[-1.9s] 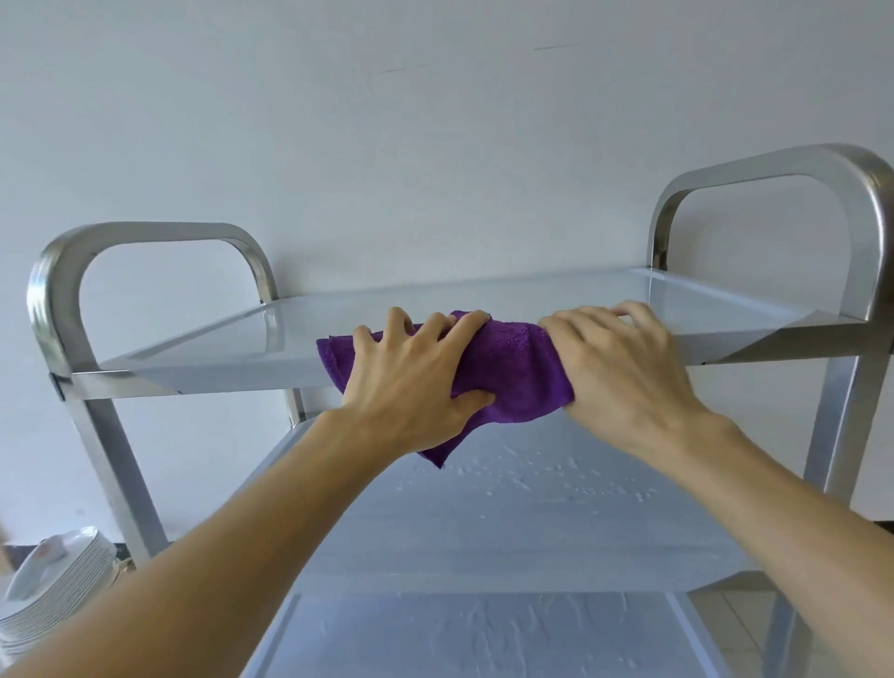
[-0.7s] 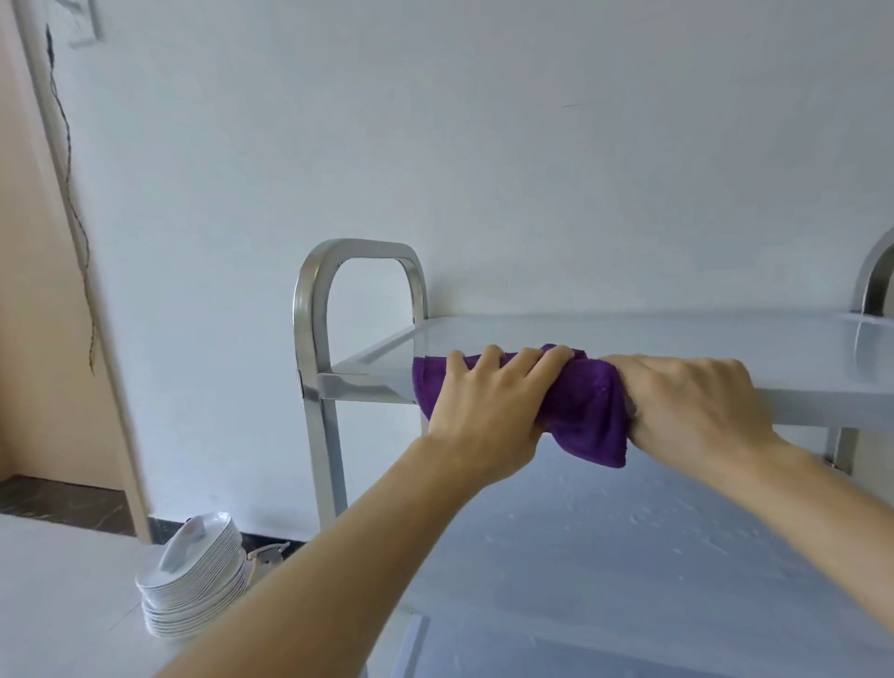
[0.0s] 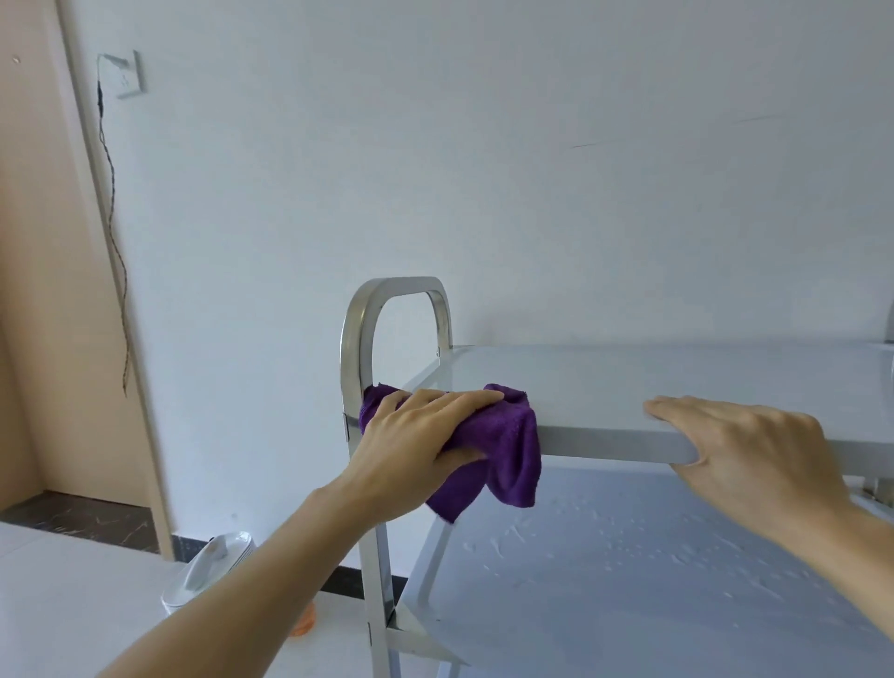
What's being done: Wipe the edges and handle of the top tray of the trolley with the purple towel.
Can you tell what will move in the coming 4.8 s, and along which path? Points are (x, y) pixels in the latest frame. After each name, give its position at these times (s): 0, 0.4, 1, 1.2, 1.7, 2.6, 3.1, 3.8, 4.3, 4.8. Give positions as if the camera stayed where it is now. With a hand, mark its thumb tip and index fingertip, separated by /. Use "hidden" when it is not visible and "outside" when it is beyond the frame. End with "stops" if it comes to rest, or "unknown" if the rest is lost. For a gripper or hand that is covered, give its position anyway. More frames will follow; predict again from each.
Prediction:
purple towel: (468, 445) (382, 293) (391, 346) (399, 342) (397, 332) (386, 447) (387, 487) (396, 566) (395, 590) (470, 642)
left hand: (483, 438)/(498, 393) (354, 269)/(379, 238) (389, 380)/(387, 309) (416, 367)/(395, 304) (409, 297)/(422, 280) (390, 454)/(338, 404) (407, 480)/(363, 445) (403, 582)/(365, 536) (409, 574)/(370, 543) outside/(489, 585)
right hand: (697, 468)/(666, 416) (703, 461)/(672, 416) (535, 450)/(514, 375) (522, 430)/(484, 382) (526, 440)/(485, 394) (520, 439)/(486, 399) (518, 433)/(485, 396) (521, 439)/(500, 399) (565, 576)/(541, 545) (621, 621)/(608, 615)

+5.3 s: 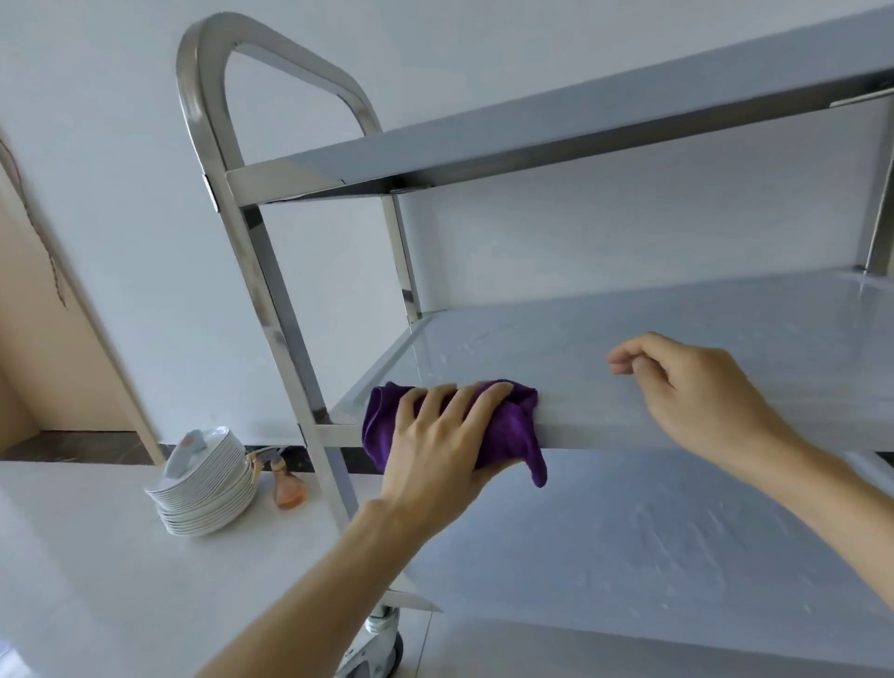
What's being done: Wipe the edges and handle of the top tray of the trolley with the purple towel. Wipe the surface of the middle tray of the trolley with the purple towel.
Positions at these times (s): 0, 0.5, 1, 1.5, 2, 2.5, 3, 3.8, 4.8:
purple towel: (458, 425) (388, 427) (544, 422) (569, 442) (622, 446) (602, 429) (808, 429) outside outside
left hand: (528, 451)/(502, 390) (428, 451)/(429, 390) (597, 450)/(560, 372) (584, 490)/(552, 393) (563, 447)/(570, 374) (554, 467)/(525, 345) (516, 437)/(529, 404) (507, 430)/(527, 400) (594, 464)/(630, 407)
right hand: (646, 358)/(613, 363) (657, 379)/(625, 391) (643, 350)/(623, 351) (601, 444)/(589, 399) (635, 482)/(626, 389) (594, 449)/(563, 382) (755, 454)/(748, 382) outside/(862, 382) outside/(891, 396)

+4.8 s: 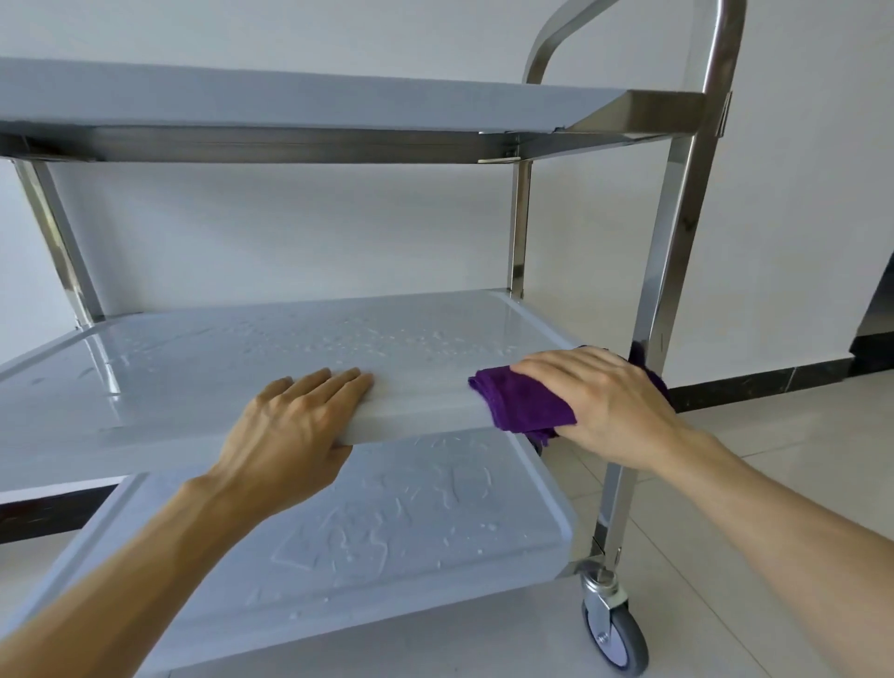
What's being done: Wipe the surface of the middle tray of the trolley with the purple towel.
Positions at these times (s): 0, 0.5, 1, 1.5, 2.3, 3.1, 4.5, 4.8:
purple towel: (556, 398) (521, 422) (520, 358) (472, 400) (443, 376) (481, 386) (511, 384) (409, 421)
left hand: (321, 452)/(352, 395) (318, 462)/(351, 399) (331, 472)/(365, 402) (320, 385)/(328, 364) (314, 390)/(323, 365) (311, 420)/(322, 377) (327, 419)/(335, 387) (283, 387)/(309, 388)
right hand: (539, 425)/(517, 366) (480, 406)/(469, 375) (476, 327)/(500, 326) (411, 383)/(417, 353) (382, 367)/(394, 340) (422, 375)/(420, 347) (452, 370)/(453, 345) (331, 394)/(340, 368)

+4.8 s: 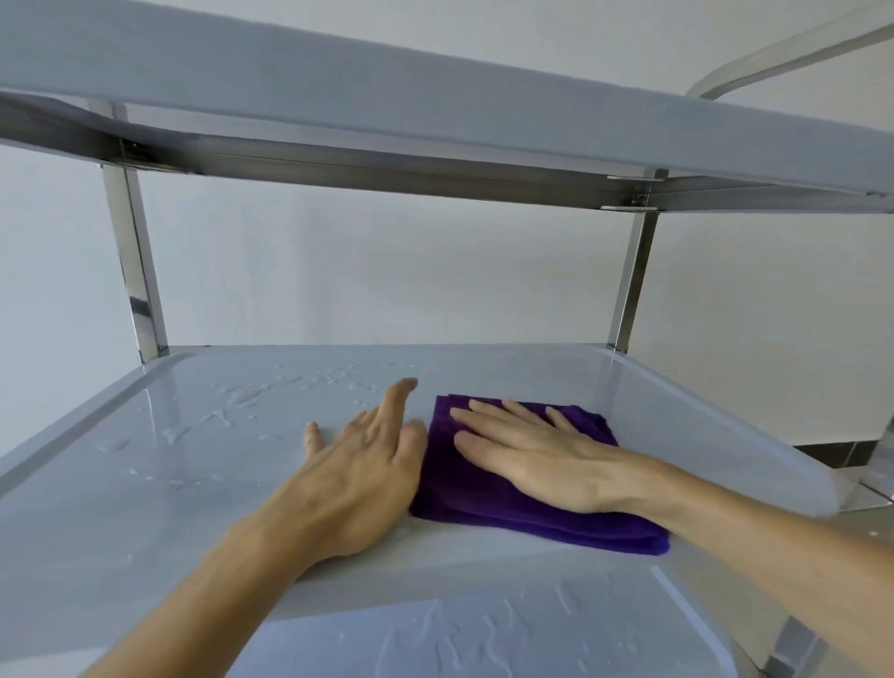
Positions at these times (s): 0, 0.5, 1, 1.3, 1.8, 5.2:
purple towel: (528, 472) (523, 467) (394, 464) (315, 471) (403, 404) hidden
left hand: (408, 423)/(421, 425) (506, 400)/(501, 386) (465, 460)/(465, 407) (396, 463)/(379, 410) (485, 405)/(465, 385) unknown
right hand: (458, 436)/(446, 406) (607, 404)/(580, 384) (600, 417)/(571, 416) (554, 407)/(544, 413) (513, 429)/(505, 397) unknown

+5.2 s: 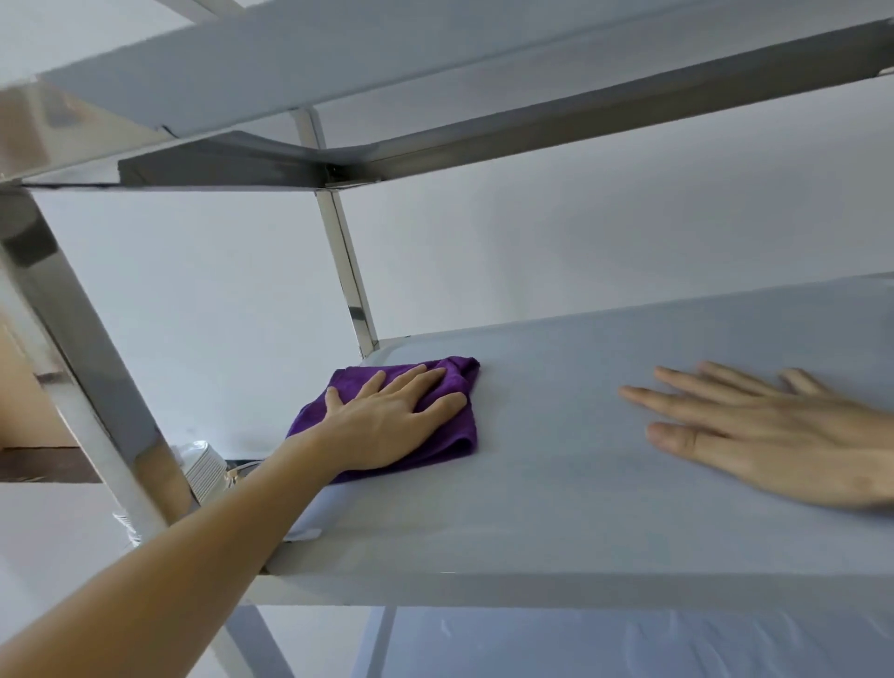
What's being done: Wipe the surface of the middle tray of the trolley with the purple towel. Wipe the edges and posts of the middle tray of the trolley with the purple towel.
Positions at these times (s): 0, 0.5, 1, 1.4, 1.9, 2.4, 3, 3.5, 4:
purple towel: hidden hidden hidden (485, 525) (475, 483) (470, 450) (724, 428) (812, 422) outside

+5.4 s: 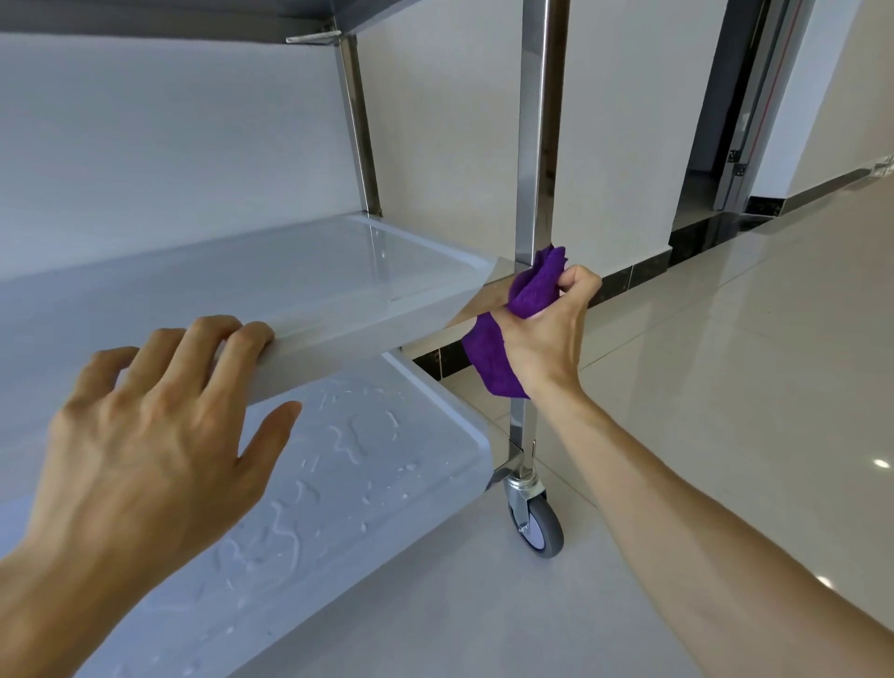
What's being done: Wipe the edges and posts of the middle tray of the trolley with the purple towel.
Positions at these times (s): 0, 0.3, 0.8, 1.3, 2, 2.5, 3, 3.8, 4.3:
purple towel: (517, 322) (512, 384) (511, 330) (526, 443) (436, 449) (355, 506) (442, 442) (333, 537) (276, 517)
left hand: (282, 394)/(241, 335) (289, 395)/(245, 331) (289, 401)/(245, 330) (285, 401)/(274, 345) (167, 671)/(182, 616) (179, 607)/(192, 568) (188, 604)/(199, 563) (176, 617)/(187, 572) (178, 616)/(188, 572)
right hand: (497, 306)/(552, 280) (486, 368)/(526, 338) (484, 303)/(533, 277) (509, 429)/(521, 399) (376, 478)/(401, 422) (286, 531)/(301, 493) (389, 436)/(410, 440) (313, 516)/(364, 505) (227, 475)/(251, 475)

